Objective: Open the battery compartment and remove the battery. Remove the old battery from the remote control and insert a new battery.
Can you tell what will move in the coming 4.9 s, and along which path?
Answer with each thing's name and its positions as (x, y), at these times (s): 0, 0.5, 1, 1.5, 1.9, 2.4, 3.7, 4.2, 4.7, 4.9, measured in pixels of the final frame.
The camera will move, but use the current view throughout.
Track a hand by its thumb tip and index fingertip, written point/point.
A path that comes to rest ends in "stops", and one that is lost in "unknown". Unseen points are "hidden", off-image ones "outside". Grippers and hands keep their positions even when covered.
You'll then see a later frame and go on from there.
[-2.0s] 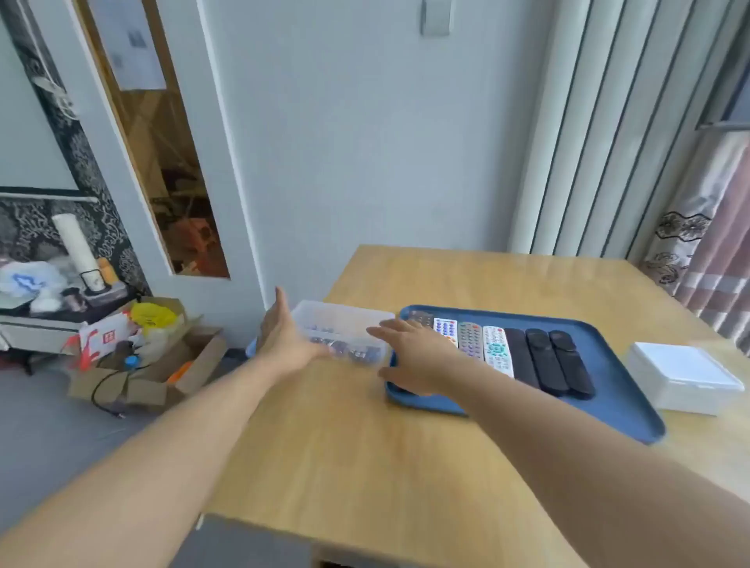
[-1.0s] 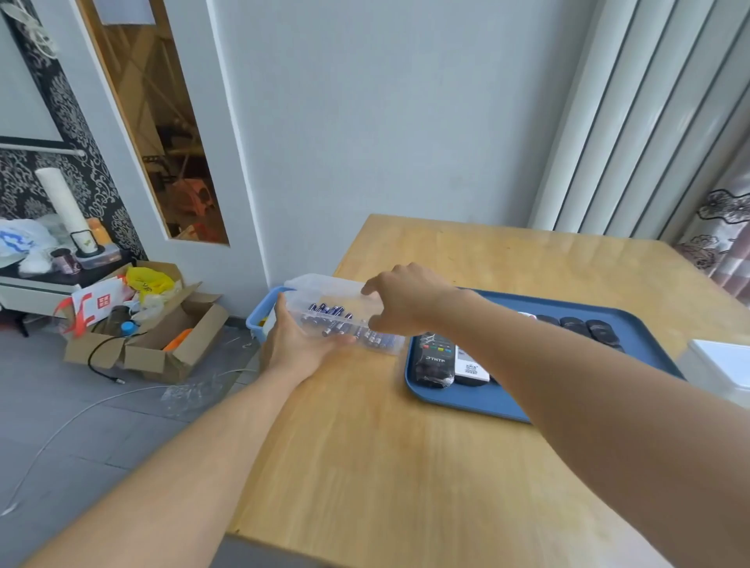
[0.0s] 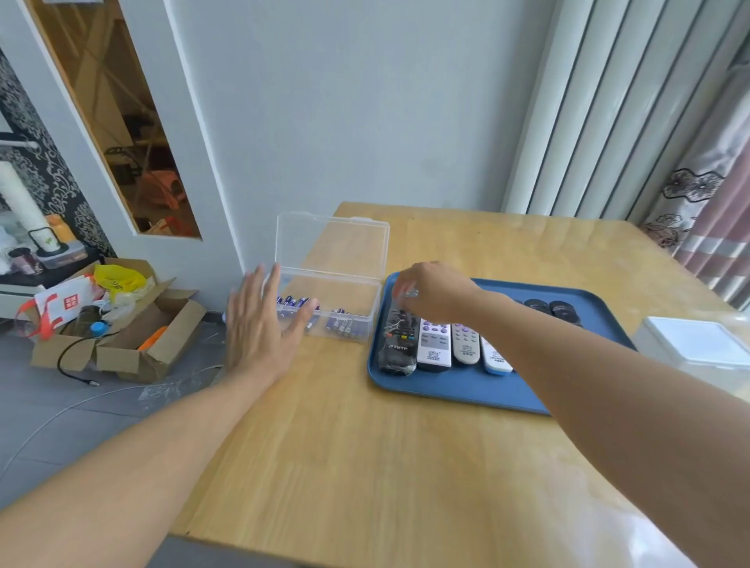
long black remote in plastic wrap: (400, 336) (400, 336) (424, 316) (501, 252) (496, 263) (544, 302) (504, 299) (514, 305) stops
black battery cover: hidden hidden hidden (473, 307) (476, 319) (474, 338) (491, 420) stops
left hand: (312, 298)/(273, 264) (356, 281)/(343, 255) (337, 257)/(335, 252) (444, 275)/(463, 272) (462, 295)/(462, 287) (465, 295)/(487, 303) (445, 291)/(472, 288) (459, 300)/(480, 288) (464, 302)/(485, 292) (460, 303)/(485, 295)
right hand: (407, 297)/(392, 299) (421, 360)/(370, 338) (423, 358)/(407, 325) (464, 341)/(484, 297) (484, 328)/(504, 309) (482, 331)/(485, 304) (481, 342)/(475, 326) (475, 347)/(465, 345) stops

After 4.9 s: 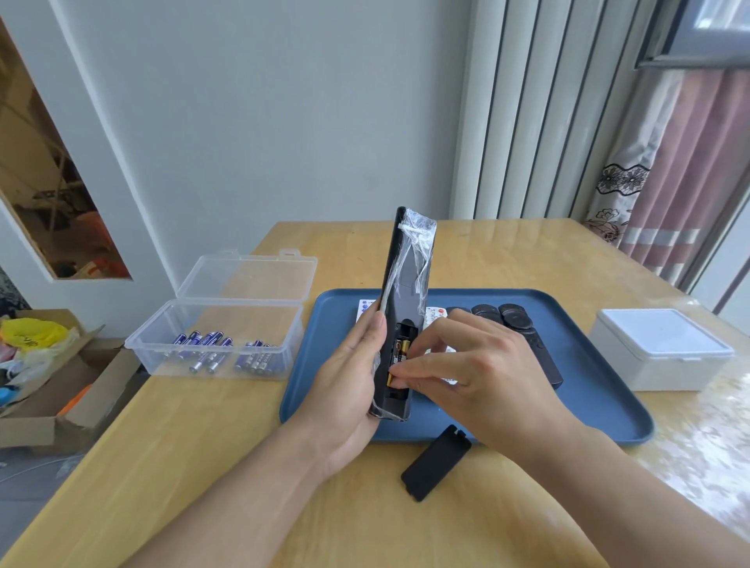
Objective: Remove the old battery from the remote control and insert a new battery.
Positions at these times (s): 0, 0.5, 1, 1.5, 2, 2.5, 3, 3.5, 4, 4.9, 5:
long black remote in plastic wrap: (403, 313) (393, 309) (392, 315) (397, 315) (380, 307) (385, 312) (378, 306) (373, 305) (398, 288) (409, 290) (411, 286)
gold and black battery: (405, 349) (398, 347) (400, 346) (403, 350) (390, 343) (395, 343) (388, 339) (386, 337) (411, 352) (438, 364) (441, 366)
gold and black battery: (395, 362) (390, 349) (391, 356) (393, 359) (382, 345) (386, 351) (381, 343) (377, 340) (390, 347) (416, 363) (415, 362)
left hand: (385, 316)/(416, 304) (377, 311)/(409, 302) (376, 311)/(412, 306) (380, 317)/(411, 307) (363, 308)/(400, 306) (368, 313)/(403, 313) (359, 310)/(393, 311) (355, 308)/(392, 311) (393, 314)/(403, 284) (398, 321)/(412, 290) (402, 323)/(409, 289)
right hand: (398, 367)/(392, 367) (397, 362)/(393, 373) (400, 353)/(396, 360) (397, 371)/(391, 370) (396, 357)/(387, 369) (401, 356)/(392, 362) (401, 356)/(390, 364) (392, 358)/(379, 360) (409, 370)/(418, 347) (419, 340)/(431, 344) (418, 344)/(433, 344)

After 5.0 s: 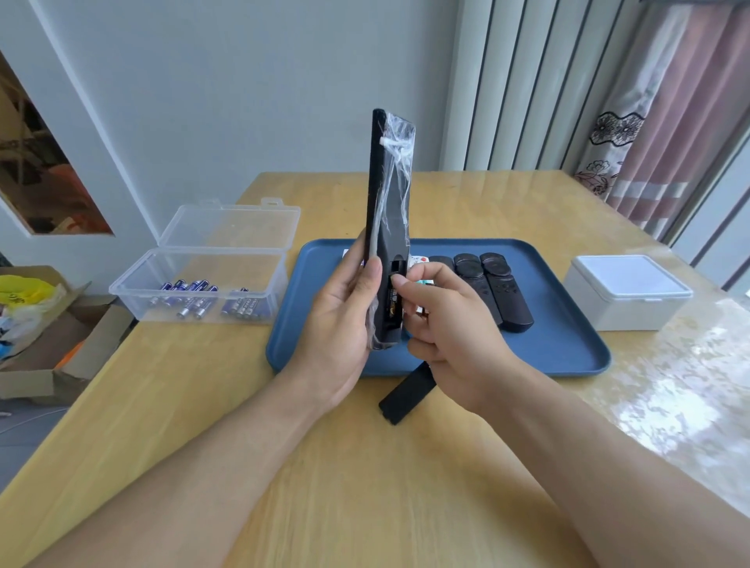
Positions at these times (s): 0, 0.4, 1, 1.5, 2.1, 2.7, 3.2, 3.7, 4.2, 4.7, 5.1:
long black remote in plastic wrap: (389, 230) (402, 227) (387, 219) (401, 217) (433, 228) (389, 225) (337, 239) (314, 272) (322, 284) (325, 285) (315, 309)
gold and black battery: (417, 306) (428, 311) (426, 307) (424, 304) (436, 303) (427, 291) (429, 305) (430, 318) (422, 324) (423, 317) hidden
gold and black battery: (393, 302) (395, 292) (389, 292) (388, 294) (391, 288) (395, 283) (408, 284) (421, 285) (409, 291) (427, 292) hidden
left hand: (379, 265)/(388, 233) (389, 267)/(390, 229) (378, 257)/(384, 223) (380, 262)/(383, 225) (407, 277)/(410, 232) (387, 267)/(379, 228) (321, 234)/(335, 231) (311, 282)/(321, 259) (317, 295)/(323, 281) (311, 294)/(318, 250) (548, 287)/(533, 214)
right hand: (396, 286)/(410, 285) (398, 301)/(409, 296) (392, 279)/(405, 279) (398, 281)/(398, 281) (413, 287)/(423, 288) (394, 277)/(401, 275) (409, 265)/(404, 275) (411, 288)/(401, 285) (400, 301)/(385, 291) (407, 302)/(401, 297) (623, 245)/(585, 214)

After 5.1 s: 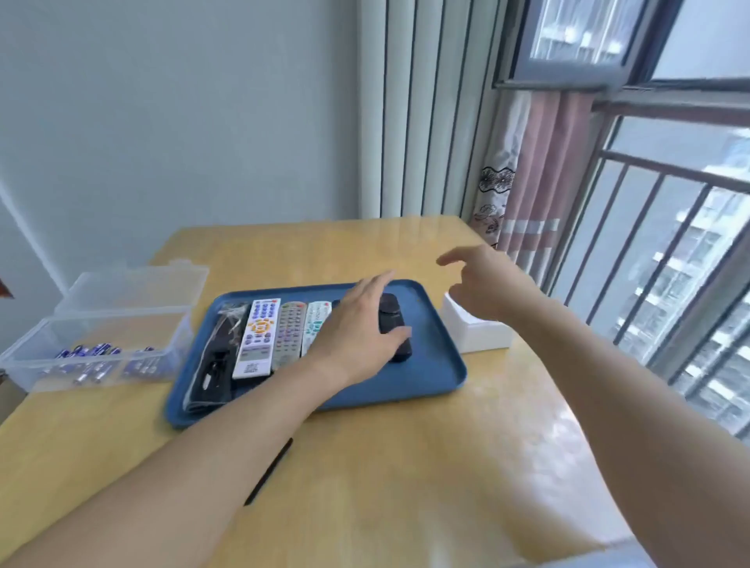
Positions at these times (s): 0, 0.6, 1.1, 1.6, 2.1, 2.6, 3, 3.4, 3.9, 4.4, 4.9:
white plastic box with hinged lid: (475, 328) (481, 318) (488, 314) (490, 320) (444, 310) stops
left hand: (408, 323)/(394, 265) (501, 352)/(454, 268) (489, 349)/(438, 275) (488, 349)/(439, 289) (487, 350)/(439, 290) (462, 331)/(425, 264) (226, 294)/(226, 263) (40, 335)/(25, 324) (41, 349)/(32, 333) (39, 344)/(33, 332) (22, 333)/(12, 329)
right hand: (463, 284)/(438, 261) (497, 329)/(508, 323) (482, 271)/(479, 254) (465, 301)/(469, 297) (465, 326)/(469, 319) (470, 319)/(484, 319) (313, 276)/(302, 283) (167, 309)/(146, 324) (179, 319)/(158, 348) (174, 317)/(154, 349) (152, 313)/(148, 308)

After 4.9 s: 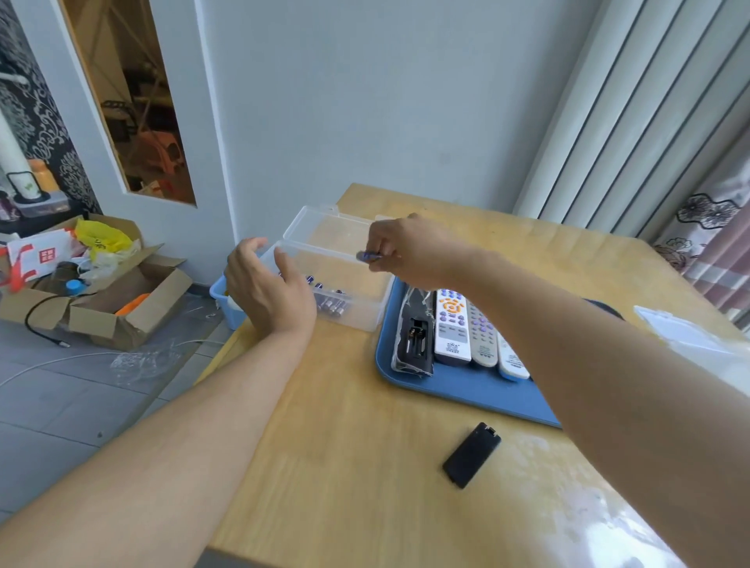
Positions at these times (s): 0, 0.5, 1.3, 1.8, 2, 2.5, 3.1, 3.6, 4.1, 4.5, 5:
long black remote in plastic wrap: (415, 329) (424, 301) (454, 258) (469, 265) (467, 254) (460, 277) (454, 266) (456, 274) (446, 274) (461, 286) (462, 284)
blue and orange battery: (368, 256) (493, 304) (534, 282) (482, 304) (477, 308) (466, 314) (457, 318) (456, 322) (439, 314) (450, 323) (448, 329)
blue and orange battery: hidden (512, 323) (564, 305) (543, 325) (536, 334) (526, 346) (520, 323) (514, 323) (502, 303) (472, 320) (463, 336)
left hand: (276, 251)/(265, 244) (448, 336)/(425, 300) (467, 310)/(443, 261) (504, 343)/(480, 300) (497, 345)/(478, 286) (461, 257)/(458, 265) (445, 270)/(456, 243) (448, 270)/(455, 251) (449, 291)/(466, 251) (454, 287)/(476, 257) (451, 288)/(466, 255)
right hand: (375, 265)/(373, 259) (497, 302)/(491, 293) (531, 282)/(525, 280) (493, 312)/(500, 303) (493, 319)/(493, 306) (477, 323)/(480, 315) (453, 334)/(482, 334) (459, 319)/(494, 329) (503, 295)/(498, 292) (479, 316)/(488, 305) (463, 320)/(475, 317)

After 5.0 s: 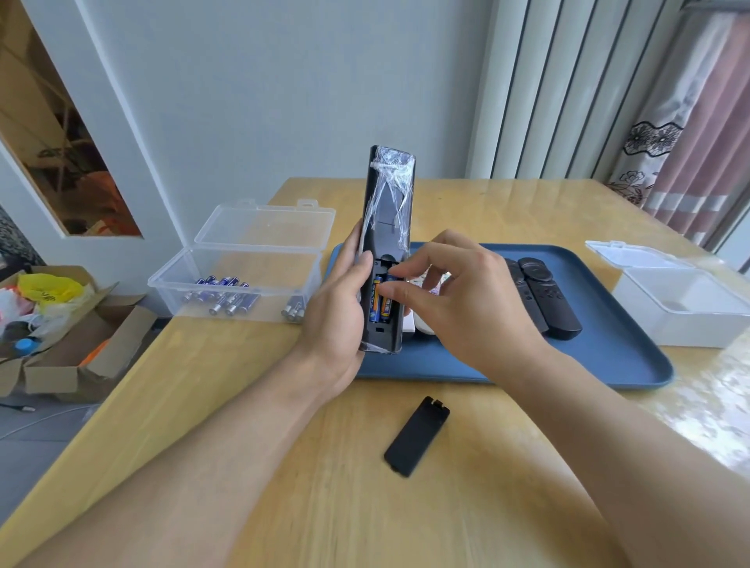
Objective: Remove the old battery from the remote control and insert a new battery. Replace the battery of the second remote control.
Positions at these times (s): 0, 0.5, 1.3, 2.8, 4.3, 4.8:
long black remote in plastic wrap: (386, 249) (350, 241) (348, 241) (389, 255) (368, 261) (356, 276)
black battery cover: (416, 436) (416, 436) (408, 433) (387, 299) hidden hidden
blue and orange battery: (375, 301) (357, 289) (357, 283) hidden hidden hidden
blue and orange battery: (386, 305) (365, 292) (367, 280) hidden hidden hidden
left hand: (368, 254)/(379, 215) (343, 251)/(340, 212) (359, 271)/(360, 228) (371, 253)/(390, 220) (366, 287)/(384, 262) (364, 302)/(376, 280)
right hand: (381, 286)/(395, 281) (373, 296)/(364, 273) (412, 450)/(414, 416) (384, 287)/(391, 262) (388, 330)/(390, 286) (385, 331)/(389, 288)

